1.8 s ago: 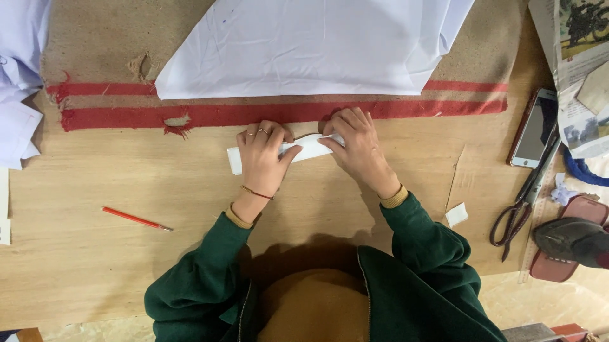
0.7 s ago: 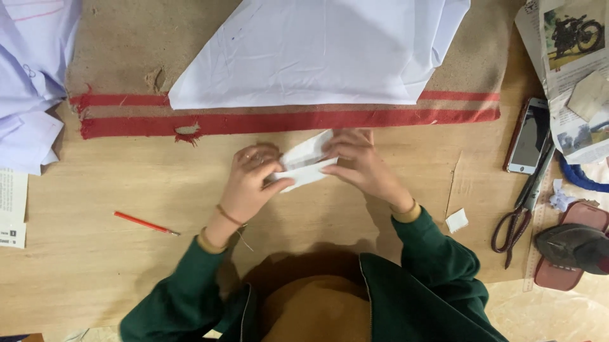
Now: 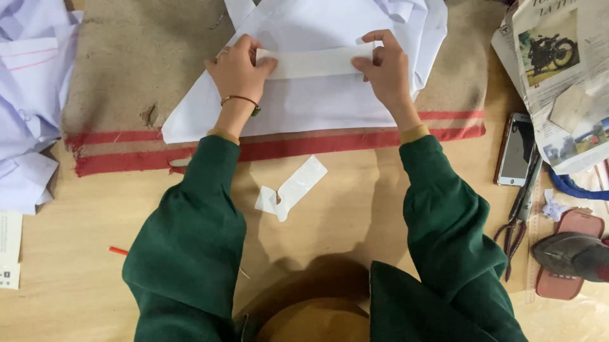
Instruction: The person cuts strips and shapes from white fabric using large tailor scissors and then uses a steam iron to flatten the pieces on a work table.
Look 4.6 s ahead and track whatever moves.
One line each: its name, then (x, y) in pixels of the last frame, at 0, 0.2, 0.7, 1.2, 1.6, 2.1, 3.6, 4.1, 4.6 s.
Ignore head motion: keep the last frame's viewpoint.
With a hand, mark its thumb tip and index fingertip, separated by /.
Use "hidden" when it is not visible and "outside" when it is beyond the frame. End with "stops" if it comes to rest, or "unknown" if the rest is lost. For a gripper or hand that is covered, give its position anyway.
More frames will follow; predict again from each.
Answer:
white fabric strip: (314, 63) (315, 54) (312, 55) (312, 55) (316, 50) (313, 44) (309, 66) (319, 47) (319, 44)
left hand: (272, 61)/(259, 55) (271, 53)/(257, 41) (269, 53)/(248, 35) (269, 53)/(257, 44) (259, 41)/(259, 44) (267, 42)/(258, 22) (267, 49)/(256, 40) (266, 45)/(259, 49) (265, 50)/(254, 50)
right hand: (356, 59)/(364, 46) (358, 55)/(367, 38) (344, 40)/(345, 32) (381, 20)/(377, 25) (368, 40)/(373, 42) (366, 39)/(371, 41) (330, 108)/(331, 110) (378, 47)/(381, 48) (281, 94)/(289, 38)

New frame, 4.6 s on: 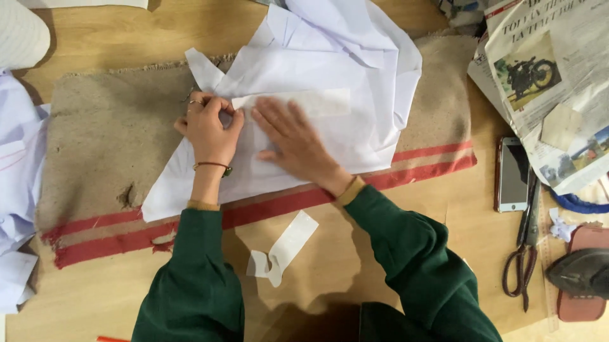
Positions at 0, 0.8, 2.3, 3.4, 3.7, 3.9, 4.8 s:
left hand: (240, 114)/(230, 116) (241, 117)/(231, 118) (243, 114)/(232, 115) (183, 129)/(177, 124) (255, 142)/(243, 116) (283, 152)/(262, 114) (280, 148)/(259, 110)
right hand: (259, 160)/(260, 105) (360, 93)/(373, 68) (339, 89)/(349, 91) (369, 84)/(364, 82) (364, 84)/(361, 81) (349, 86)/(353, 82) (388, 70)/(383, 61)

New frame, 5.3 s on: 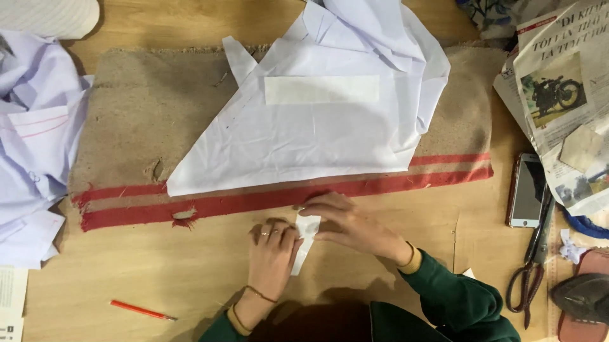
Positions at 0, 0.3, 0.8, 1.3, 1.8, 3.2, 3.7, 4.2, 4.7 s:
white fabric strip: (304, 237) (311, 235) (311, 143) (308, 150) stops
left hand: (301, 236)/(291, 236) (313, 233)/(306, 230) (269, 153)/(265, 152) (242, 163)/(254, 155) (260, 154)/(249, 142) (259, 144)/(247, 141) (217, 166)/(195, 148) (250, 171)/(228, 141) (232, 169)/(205, 141)
right hand: (313, 238)/(301, 213) (315, 230)/(310, 218) (356, 138)/(361, 138) (366, 145)/(366, 139) (357, 148)/(365, 138) (361, 146)/(368, 129) (415, 125)/(410, 112) (349, 140)/(356, 111) (357, 141)/(364, 111)

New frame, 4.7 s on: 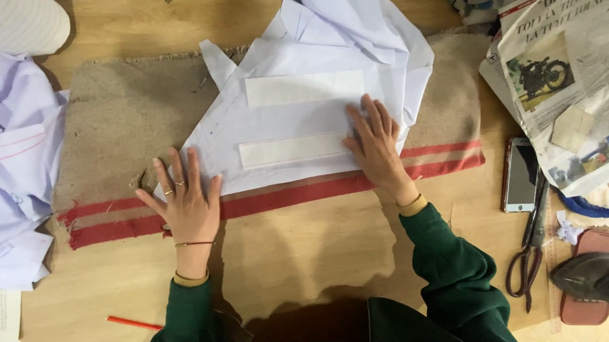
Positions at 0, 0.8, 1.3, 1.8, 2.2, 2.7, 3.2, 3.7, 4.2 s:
steam iron with red handle: (582, 276) (582, 276) (582, 276) outside (568, 239) (356, 133) (329, 129) (335, 138) (342, 126)
left hand: (219, 177)/(190, 151) (292, 276)/(266, 237) (307, 285)/(282, 244) (291, 276)/(262, 232) (268, 216)/(237, 183) (273, 198)/(247, 164) (273, 197)/(248, 162) (274, 198)/(244, 168) (371, 102)/(351, 97)
right hand: (344, 139)/(349, 108) (483, 251)/(508, 226) outside outside (602, 259)/outside (363, 127)/(364, 123) (319, 116)/(330, 115) (441, 188)/(463, 169) (418, 160)/(413, 157)

